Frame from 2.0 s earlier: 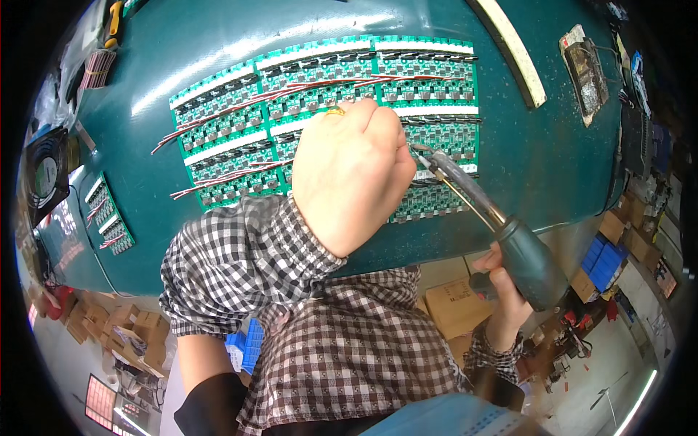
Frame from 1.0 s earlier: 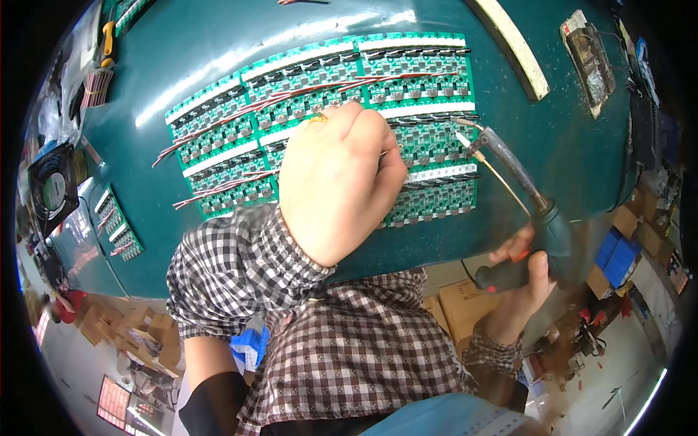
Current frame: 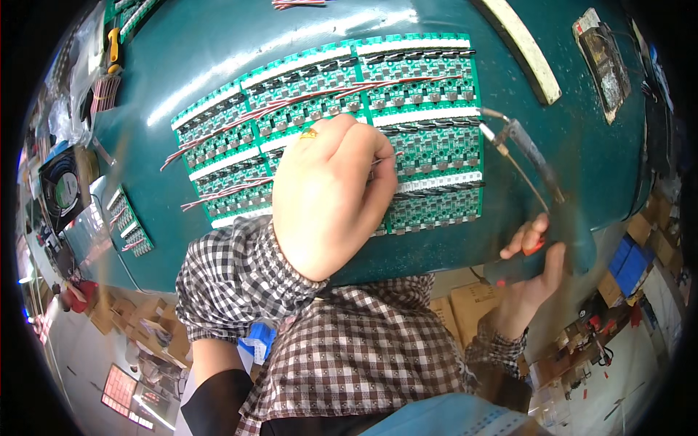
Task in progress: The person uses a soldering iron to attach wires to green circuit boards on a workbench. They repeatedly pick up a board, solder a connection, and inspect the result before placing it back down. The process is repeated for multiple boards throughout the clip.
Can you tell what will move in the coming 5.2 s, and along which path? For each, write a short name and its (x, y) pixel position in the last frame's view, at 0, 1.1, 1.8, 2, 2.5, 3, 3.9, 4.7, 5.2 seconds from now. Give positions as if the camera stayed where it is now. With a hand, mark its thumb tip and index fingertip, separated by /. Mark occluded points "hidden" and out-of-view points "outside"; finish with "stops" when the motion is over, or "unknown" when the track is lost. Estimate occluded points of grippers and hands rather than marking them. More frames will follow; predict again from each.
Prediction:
green soldering gun: (565, 218) (526, 252) stops
left hand: (374, 162)/(378, 154) (385, 157)/(385, 150) stops
right hand: (562, 250)/(539, 222) (488, 289)/(514, 248) (485, 289)/(513, 248) (484, 290)/(514, 248) (485, 290)/(516, 245) (486, 291)/(508, 253) (491, 292)/(516, 247) (482, 293)/(518, 246) (481, 292)/(518, 247)

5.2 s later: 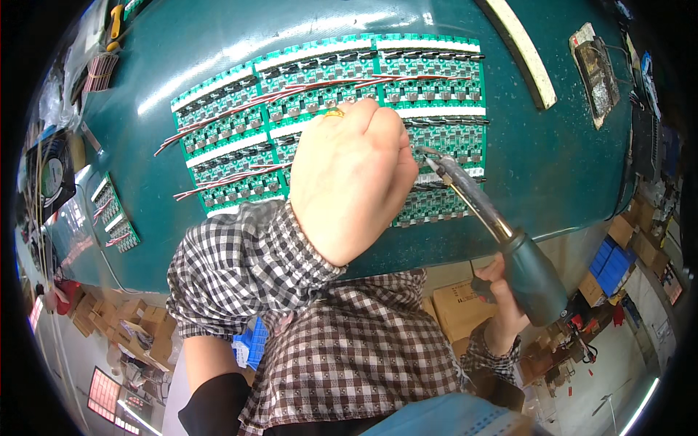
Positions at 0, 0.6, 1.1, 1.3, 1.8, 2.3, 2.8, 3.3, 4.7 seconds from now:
green soldering gun: (520, 249) (516, 246) (523, 248) (539, 243) (576, 199) (574, 204) (587, 218) (592, 206) (593, 200)
green circuit board panel: (435, 128) (435, 128) (435, 128) (435, 128) (435, 128) (437, 137) (541, 76) (630, 173) (604, 204)
short red and white wire: hidden hidden hidden hidden (375, 155) (375, 155) (511, 180) (525, 330) (497, 315)
right hand: (478, 285)/(512, 242) (479, 285)/(510, 242) (488, 285)/(514, 244) (519, 275)/(519, 239) (582, 219)/(555, 201) (578, 218)/(556, 202) (593, 228)/(581, 211) (594, 221)/(581, 199) (591, 217)/(576, 193)

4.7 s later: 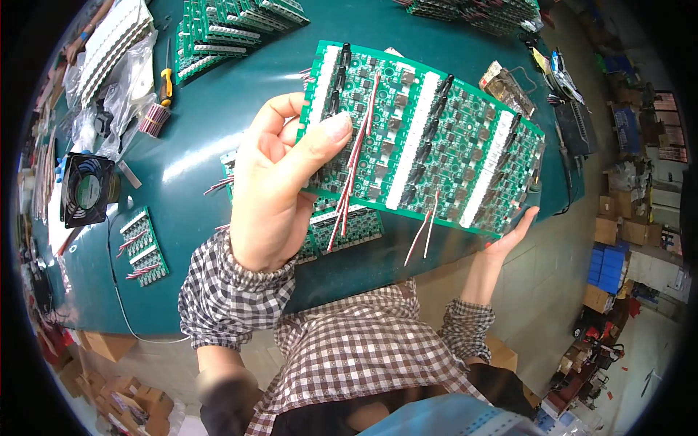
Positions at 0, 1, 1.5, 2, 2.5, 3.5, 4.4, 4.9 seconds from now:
green soldering gun: (533, 194) (532, 201) (533, 203) (531, 204) (507, 195) (618, 224) (497, 224) (484, 227)
green circuit board panel: (423, 140) (418, 144) (416, 145) (403, 164) (390, 164) (387, 172) (391, 166) (391, 166)
short red and white wire: (425, 227) (414, 224) (411, 222) (376, 199) (353, 188) hidden hidden hidden
left hand: (342, 123)/(328, 100) (340, 122)/(331, 100) (344, 123)/(334, 103) (389, 123)/(379, 107) (370, 119)/(373, 100) (364, 169)/(375, 115) (401, 178)/(405, 170) (392, 175)/(399, 175)
right hand: (537, 208)/(518, 196) (539, 213)/(521, 201) (540, 216)/(522, 205) (538, 220)/(520, 207) (515, 218)/(490, 194) (596, 223)/(592, 203) (501, 253)/(472, 233) (489, 254)/(461, 238)

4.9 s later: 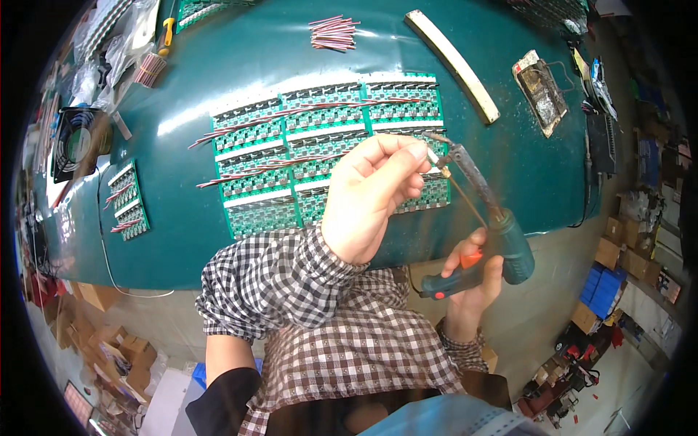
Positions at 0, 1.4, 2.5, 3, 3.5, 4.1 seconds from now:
green soldering gun: (503, 227) (594, 176) (567, 195) (583, 180) (595, 181) (601, 226)
left hand: (414, 149)/(421, 150) (390, 172)/(385, 157) (375, 169)/(372, 154) (372, 166)/(367, 151) unknown
right hand: (504, 258)/(476, 233) (593, 185)/(584, 179) (573, 202)/(580, 184) (568, 187)/(575, 182) (584, 189)/(582, 184) (599, 235)/(584, 225)

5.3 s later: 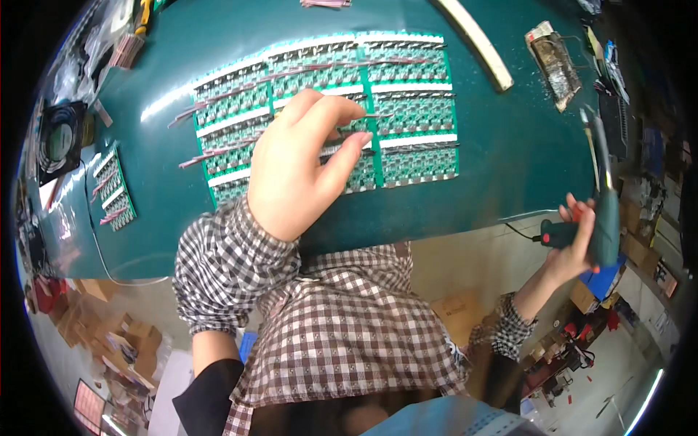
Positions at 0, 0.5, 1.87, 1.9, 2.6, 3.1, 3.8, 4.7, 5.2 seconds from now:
green soldering gun: (605, 207) (543, 202) (522, 200) (522, 200) (655, 286) (592, 212) (534, 207) (519, 200) (518, 198)
short red and white wire: (354, 119) (381, 118) hidden hidden (376, 128) (372, 127) hidden hidden hidden
left hand: (358, 130)/(354, 109) (368, 124)/(365, 115) (378, 125)/(382, 119) stops
right hand: (588, 206)/(584, 194) (541, 226)/(522, 204) (509, 232)/(501, 206) (509, 231)/(500, 206) (631, 264)/(632, 238) (584, 225)/(573, 206) (515, 240)/(511, 212) (497, 236)/(502, 204) (497, 235)/(501, 201)

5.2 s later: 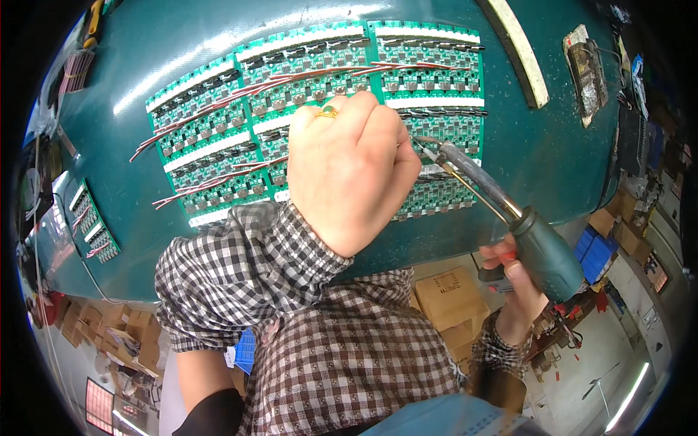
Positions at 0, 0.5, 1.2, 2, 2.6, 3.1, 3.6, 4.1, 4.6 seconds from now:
green soldering gun: (531, 229) (530, 229) (530, 229) (530, 230) (529, 230) (533, 232) (536, 232) (555, 213) (563, 189)

